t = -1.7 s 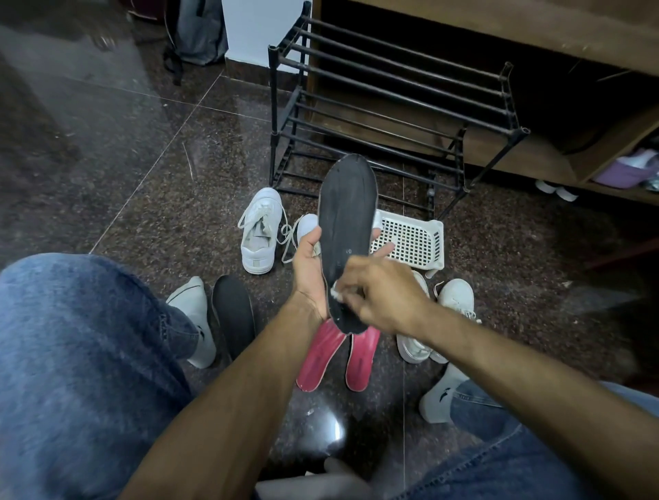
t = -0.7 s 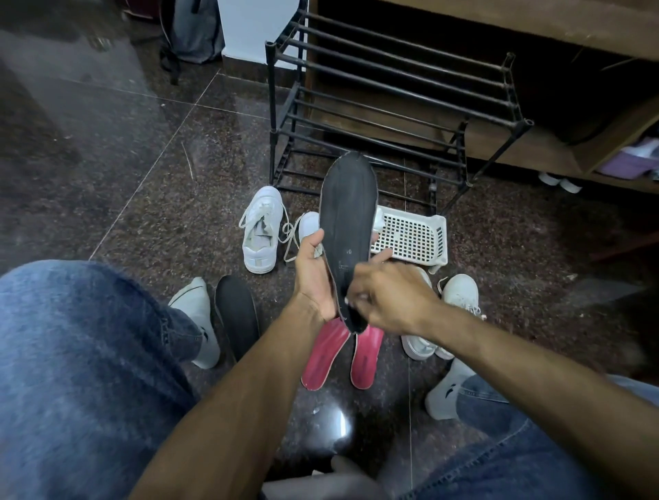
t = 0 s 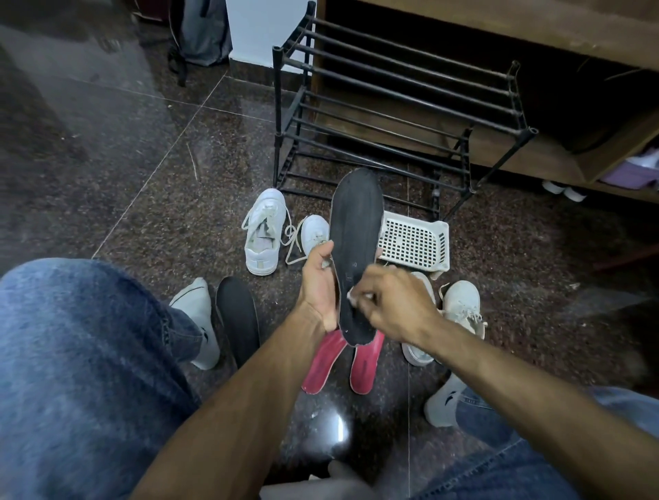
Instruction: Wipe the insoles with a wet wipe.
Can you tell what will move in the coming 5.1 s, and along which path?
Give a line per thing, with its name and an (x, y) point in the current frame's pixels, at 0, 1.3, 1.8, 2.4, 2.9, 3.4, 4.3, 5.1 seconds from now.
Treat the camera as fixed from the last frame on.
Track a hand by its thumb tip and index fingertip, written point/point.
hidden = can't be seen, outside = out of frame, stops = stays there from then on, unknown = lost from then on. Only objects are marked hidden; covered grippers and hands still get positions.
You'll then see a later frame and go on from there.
black insole: (355, 254) (304, 250) (281, 342) (282, 309) stops
red insole: (323, 359) (323, 359) (323, 359) (335, 321) (344, 325) (353, 306) (388, 303) (363, 326)
white wet wipe: (352, 296) (346, 338) (370, 360) (354, 379) (354, 356) (350, 314) (382, 263) (362, 286)
left hand: (339, 245)/(373, 250) (290, 244)/(325, 246) (280, 356)/(277, 358) (326, 346)/(319, 346) (330, 352)/(329, 352) (351, 301)/(366, 307) (384, 276)/(409, 298) (356, 261)/(393, 279)
right hand: (358, 298)/(349, 302) (356, 333)/(349, 341) (373, 358)/(377, 362) (358, 378)/(357, 382) (351, 359)/(350, 358) (350, 315)/(348, 311) (386, 263)/(381, 263) (366, 282)/(369, 281)

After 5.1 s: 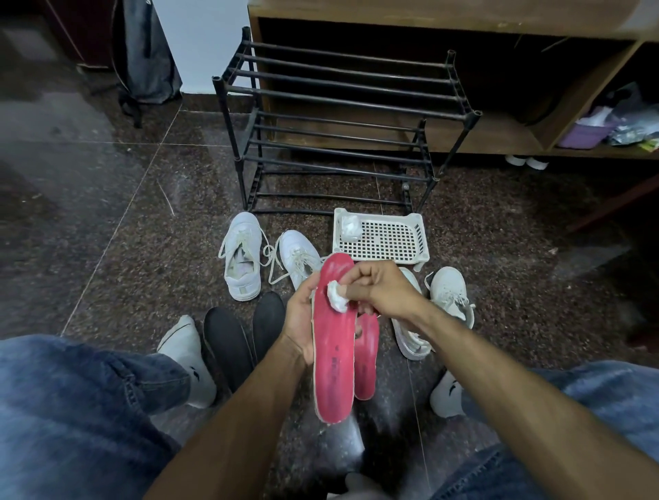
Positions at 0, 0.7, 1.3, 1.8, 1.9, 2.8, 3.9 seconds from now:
red insole: (335, 338) (335, 342) (358, 337) (350, 338) (352, 337) (350, 342) (325, 298)
white wet wipe: (337, 296) (320, 309) (359, 273) (349, 315) (354, 302) (356, 303) (333, 272)
left hand: (326, 272)/(366, 282) (321, 273)/(352, 285) (350, 275)/(377, 291) (341, 279)/(365, 288) (341, 280)/(366, 288) (337, 284)/(361, 293) (319, 266)/(348, 271)
right hand: (339, 291)/(342, 289) (323, 312)/(327, 316) (361, 271)/(368, 279) (351, 317)/(348, 320) (355, 300)/(354, 298) (358, 302)/(356, 304) (331, 271)/(331, 273)

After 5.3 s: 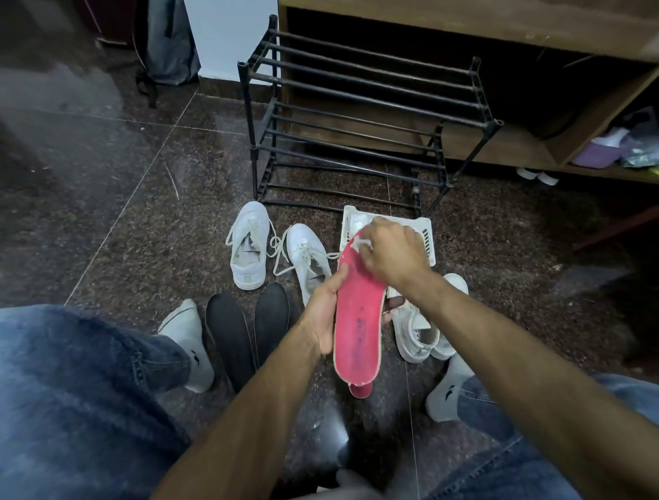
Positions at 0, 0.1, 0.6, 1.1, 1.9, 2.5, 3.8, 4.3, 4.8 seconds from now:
red insole: (359, 309) (357, 302) (342, 288) (324, 288) (325, 272) (331, 271) (312, 375) (312, 392) (312, 392)
red insole: (360, 391) (360, 391) (360, 391) (360, 391) (360, 391) (360, 391) (363, 325) (358, 303) (342, 293)
white wet wipe: (361, 243) (359, 246) (340, 311) (329, 338) (323, 290) (342, 284) (358, 372) (358, 350) (354, 300)
left hand: (356, 264)/(381, 280) (351, 262)/(376, 275) (328, 256)/(360, 268) (306, 256)/(342, 264) (318, 272)/(352, 276) (321, 270)/(352, 274) (308, 376)/(315, 369) (327, 323)/(339, 339) (320, 276)/(353, 294)
right hand: (362, 240)/(360, 235) (361, 244)/(358, 242) (338, 315)/(331, 316) (329, 339)/(320, 337) (327, 286)/(326, 287) (341, 283)/(339, 283) (352, 374)/(354, 370) (357, 350)/(355, 344) (354, 302)/(353, 298)

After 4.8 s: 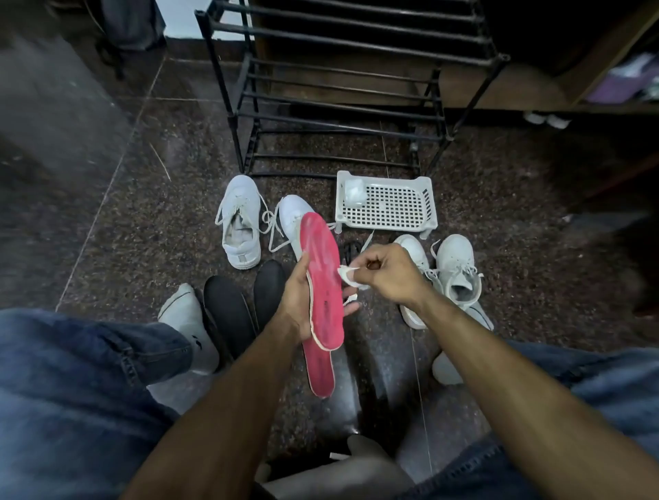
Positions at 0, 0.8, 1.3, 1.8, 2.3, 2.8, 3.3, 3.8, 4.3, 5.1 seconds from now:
red insole: (323, 280) (358, 290) (348, 288) (337, 294) (340, 295) (331, 312) (332, 319) (331, 312) (329, 304) (323, 299)
white wet wipe: (350, 275) (348, 244) (342, 257) (335, 262) (339, 249) (339, 252) (358, 219) (369, 215) (358, 255) (345, 275)
left hand: (312, 252)/(350, 268) (339, 243)/(379, 267) (330, 236)/(369, 249) (330, 236)/(365, 248) (338, 235)/(373, 254) (337, 234)/(369, 248) (347, 244)/(379, 268) (341, 245)/(372, 269) (346, 235)/(370, 245) (320, 243)/(349, 247)
right hand: (350, 276)/(349, 273) (348, 239)/(346, 243) (344, 247)/(342, 246) (334, 263)/(337, 271) (343, 248)/(343, 258) (341, 254)/(345, 267) (361, 222)/(361, 223) (368, 218)/(368, 216) (362, 263)/(361, 269) (342, 282)/(350, 291)

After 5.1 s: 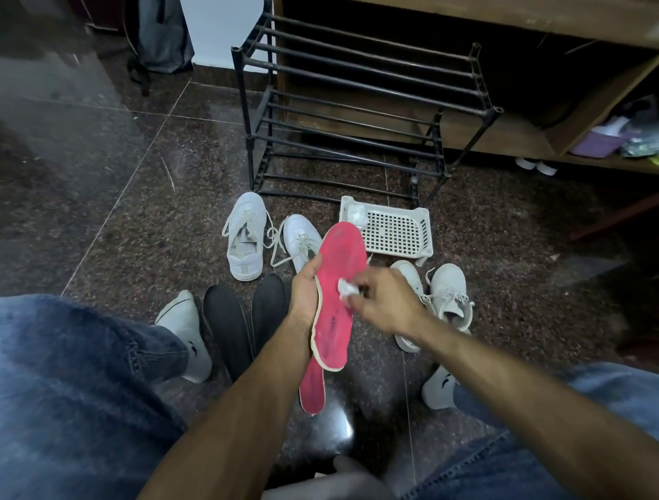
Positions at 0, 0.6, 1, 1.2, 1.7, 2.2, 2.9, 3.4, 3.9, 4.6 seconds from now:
red insole: (336, 296) (345, 289) (329, 265) (321, 252) (324, 252) (332, 249) (330, 252) (358, 283) (353, 309) (352, 313)
white wet wipe: (347, 289) (352, 250) (334, 321) (338, 291) (326, 279) (335, 264) (330, 291) (350, 256) (360, 230) (345, 262)
left hand: (325, 258)/(351, 264) (328, 251)/(353, 256) (305, 234)/(338, 240) (307, 226)/(345, 236) (307, 243)/(356, 257) (316, 251)/(357, 252) (312, 244)/(348, 251) (340, 253)/(361, 255) (346, 260)/(381, 287) (353, 293)/(366, 265)
right hand: (344, 295)/(350, 304) (347, 252)/(349, 260) (327, 331)/(327, 322) (330, 295)/(330, 289) (331, 279)/(323, 276) (336, 268)/(334, 266) (335, 296)/(328, 292) (345, 262)/(346, 261) (364, 226)/(364, 228) (350, 264)/(345, 262)

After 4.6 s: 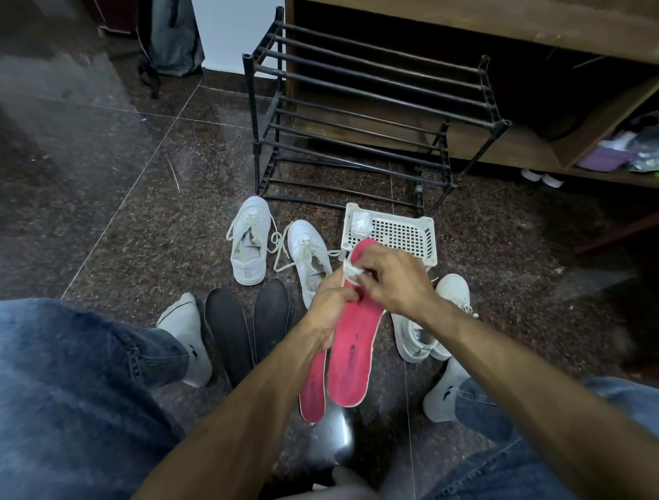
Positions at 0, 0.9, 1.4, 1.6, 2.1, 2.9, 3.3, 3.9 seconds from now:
red insole: (356, 323) (361, 328) (356, 326) (360, 329) (360, 336) (361, 326) (357, 314) (349, 329)
white wet wipe: (351, 271) (374, 256) (367, 266) (371, 269) (367, 260) (369, 271) (356, 265) (329, 307)
left hand: (358, 303)/(372, 274) (364, 301)/(376, 279) (357, 299)/(368, 280) (360, 305)/(370, 287) (362, 311)/(381, 282) (352, 276)/(367, 278) (340, 263)/(368, 268) (320, 255)/(359, 267)
right hand: (356, 274)/(350, 271) (379, 253)/(379, 254) (371, 268)/(371, 270) (375, 273)/(374, 274) (373, 262)/(371, 265) (372, 270)/(374, 275) (357, 266)/(358, 270) (335, 309)/(332, 310)

